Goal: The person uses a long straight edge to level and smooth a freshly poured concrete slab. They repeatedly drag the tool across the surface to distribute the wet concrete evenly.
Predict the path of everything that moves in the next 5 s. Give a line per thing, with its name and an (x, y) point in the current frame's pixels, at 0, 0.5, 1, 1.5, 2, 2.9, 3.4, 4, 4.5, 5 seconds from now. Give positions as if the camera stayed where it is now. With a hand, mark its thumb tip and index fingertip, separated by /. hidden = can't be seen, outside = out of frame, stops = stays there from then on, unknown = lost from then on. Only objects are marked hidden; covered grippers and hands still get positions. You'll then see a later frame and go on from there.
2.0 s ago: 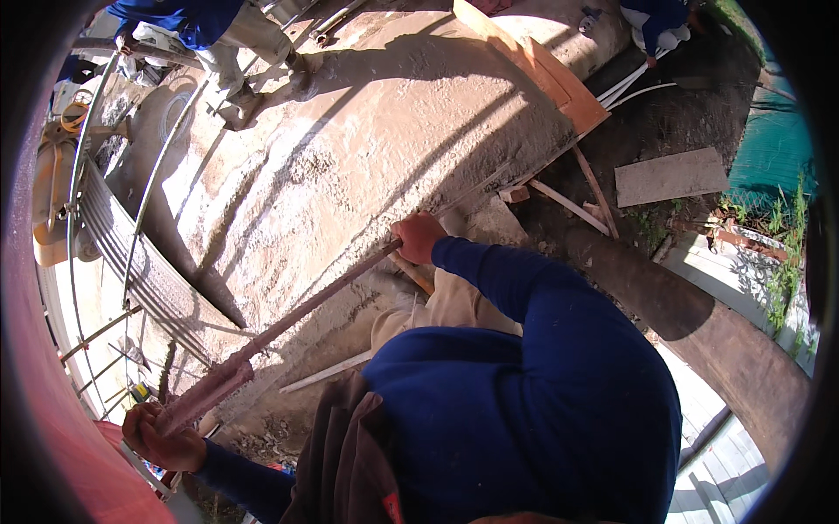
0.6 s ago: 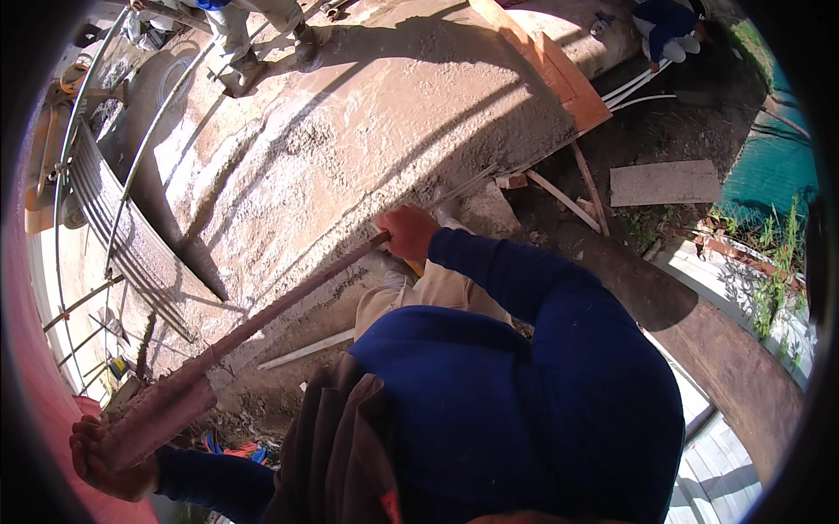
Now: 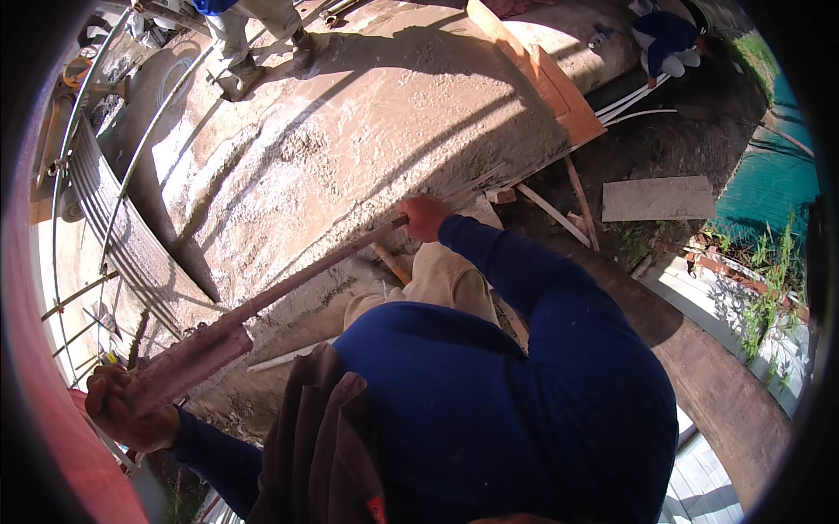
long concrete-coated leveling tool: (334, 257) (419, 219) (435, 218) (415, 207) (396, 251) (417, 184) (374, 234) (347, 187) (403, 197) (442, 187)
left hand: (107, 399)/(98, 384) (160, 356)/(148, 333) (206, 343)/(199, 321) (178, 371)/(164, 351) (165, 422)/(148, 404) (197, 329)/(192, 307) (95, 424)/(69, 393) (142, 447)/(126, 426) (126, 329)/(120, 306) (181, 277)/(178, 254)
right hand: (403, 228)/(405, 223) (471, 200)/(470, 194) (486, 197)/(487, 192) (462, 186)/(462, 180) (445, 223)/(447, 217) (458, 164)/(458, 159) (423, 212)/(430, 206) (383, 163)/(384, 160) (446, 186)/(446, 181) (484, 175)/(487, 174)

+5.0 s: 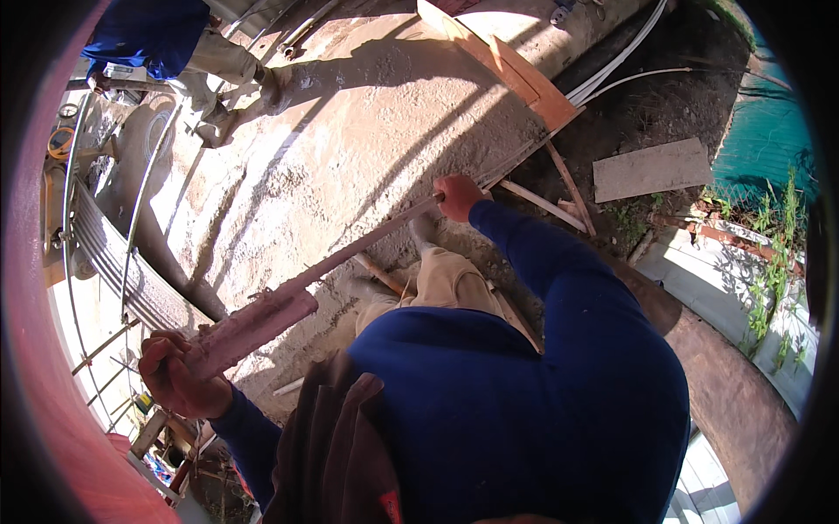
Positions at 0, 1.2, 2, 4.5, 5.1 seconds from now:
long concrete-coated leveling tool: (374, 236) (269, 342) (268, 367) (294, 263) (331, 215)
left hand: (171, 363)/(165, 349) (120, 477)/(101, 466) (126, 518)/(103, 503) unknown
right hand: (438, 197)/(441, 195) (348, 282)/(352, 277) (336, 299)/(340, 295) (344, 204)/(365, 205) (378, 156)/(394, 155)

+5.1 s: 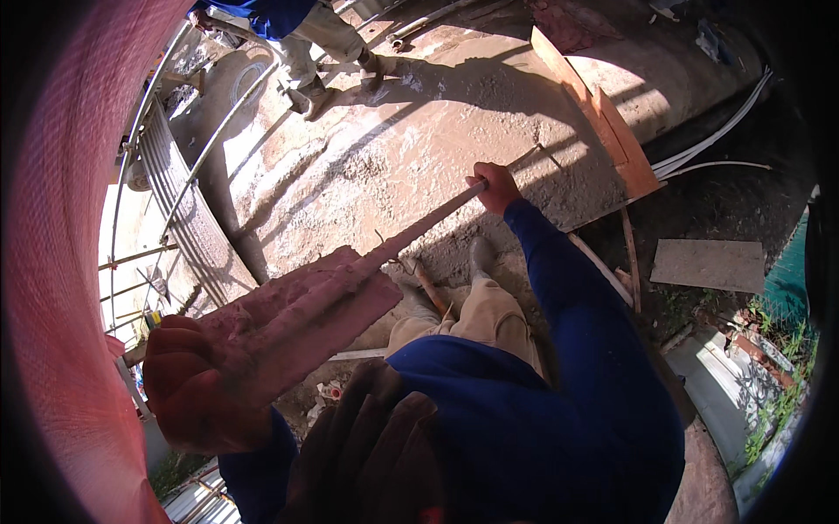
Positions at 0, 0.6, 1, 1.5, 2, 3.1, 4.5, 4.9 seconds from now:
long concrete-coated leveling tool: (413, 232) (436, 221) (433, 220) (427, 222) (425, 225) (426, 232) (411, 218) (387, 211)
left hand: (227, 390)/(209, 374) (269, 367)/(258, 329) (262, 358)/(250, 325) (253, 348)/(245, 320) (255, 350)/(244, 323) (259, 362)/(250, 339) (227, 323)/(222, 304) (218, 290)/(214, 282)
right hand: (467, 180)/(482, 183) (477, 182)/(493, 186) (475, 184)/(490, 186) (470, 186)/(486, 189) (468, 188)/(483, 190) (467, 194)/(481, 196) (457, 187)/(470, 189) (445, 185)/(456, 187)

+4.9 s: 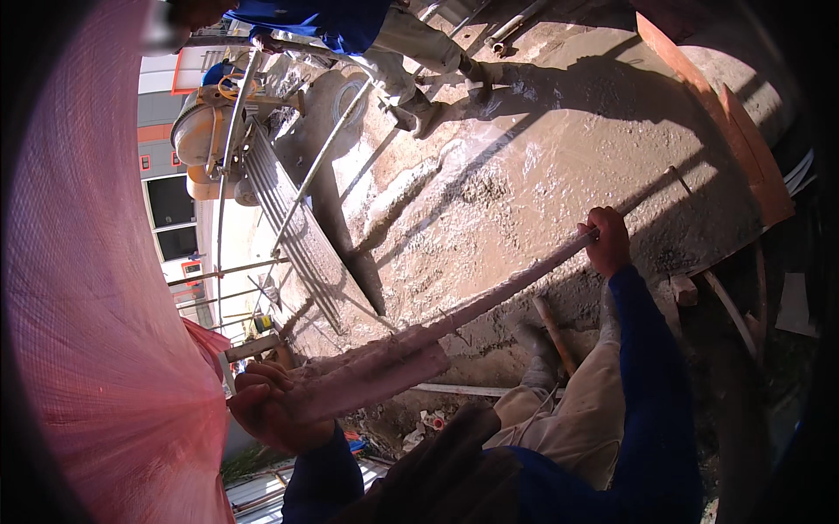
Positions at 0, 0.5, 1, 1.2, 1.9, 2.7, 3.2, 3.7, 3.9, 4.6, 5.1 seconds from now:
long concrete-coated leveling tool: (511, 286) (490, 297) (498, 300) (499, 302) (504, 295) (449, 333) (407, 379) (400, 342) (427, 350) (418, 396) (384, 414)
left hand: (269, 402)/(265, 389) (295, 386)/(294, 380) (299, 397)/(298, 385) (296, 402)/(296, 390) (289, 392)/(289, 382) (255, 385)/(256, 375) (239, 397)/(241, 389) (251, 436)/(251, 428) (269, 421)/(270, 413) (246, 425)/(245, 414) (191, 440)/(186, 424)
right hand: (582, 227)/(596, 231) (567, 236)/(579, 238) (570, 239)/(583, 242) (571, 240)/(584, 243) (570, 239)/(583, 243) (526, 297)/(532, 294) (490, 352)/(498, 350) (459, 300)/(463, 297) (501, 309)/(504, 305) (516, 354)/(523, 352) (467, 381)/(471, 377)

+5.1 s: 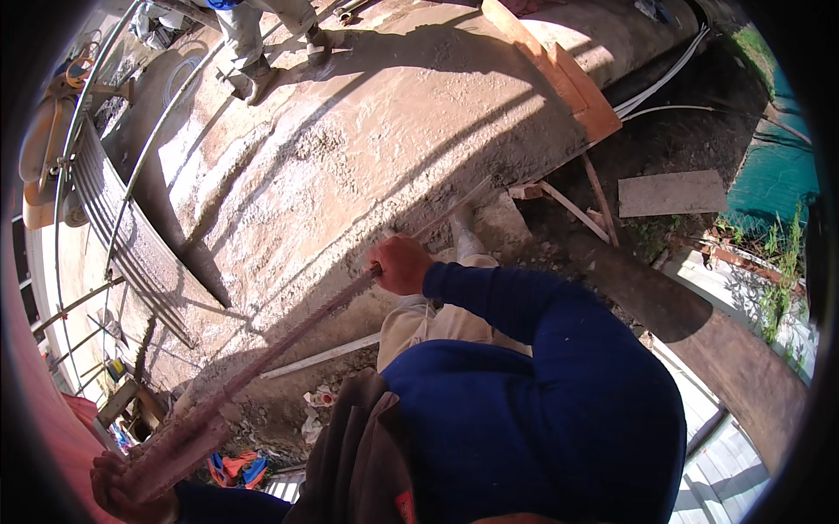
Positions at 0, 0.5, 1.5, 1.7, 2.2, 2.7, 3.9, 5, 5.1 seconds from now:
long concrete-coated leveling tool: (319, 314) (321, 313) (325, 321) (313, 334) (325, 329) (319, 332) (285, 349) (328, 276) (312, 269)
left hand: (108, 484)/(91, 461) (113, 473)/(96, 452) (128, 483)/(109, 468) (114, 492)/(94, 476) (117, 499)/(101, 481) unknown
right hand: (377, 272)/(379, 267) (386, 275)/(389, 269) (388, 274)/(392, 269) (377, 287)/(381, 281) (389, 281)/(393, 275) (384, 279)/(390, 274) (326, 300)/(327, 296) (368, 234)/(376, 234) (352, 226)/(353, 224)

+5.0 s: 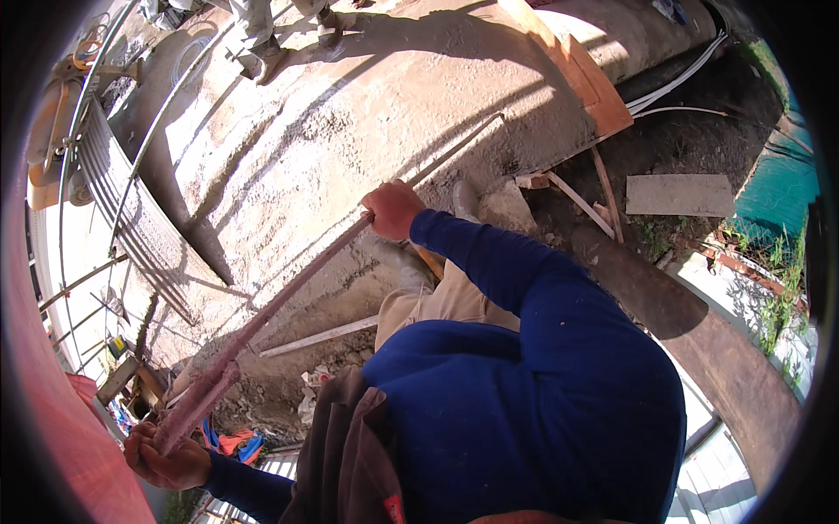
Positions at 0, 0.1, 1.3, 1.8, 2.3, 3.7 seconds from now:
long concrete-coated leveling tool: (325, 255) (310, 248) (318, 262) (408, 204) (301, 322) (332, 267)
left hand: (145, 446)/(135, 434) (158, 459)/(147, 448) (79, 408)/(68, 382) (213, 306)/(206, 277) (120, 491)/(109, 474) (92, 411)/(84, 392)
right hand: (368, 216)/(377, 216) (353, 207)/(354, 205) (389, 227)/(392, 224) (477, 161)/(489, 163) (363, 276)/(368, 271) (398, 235)/(405, 230)

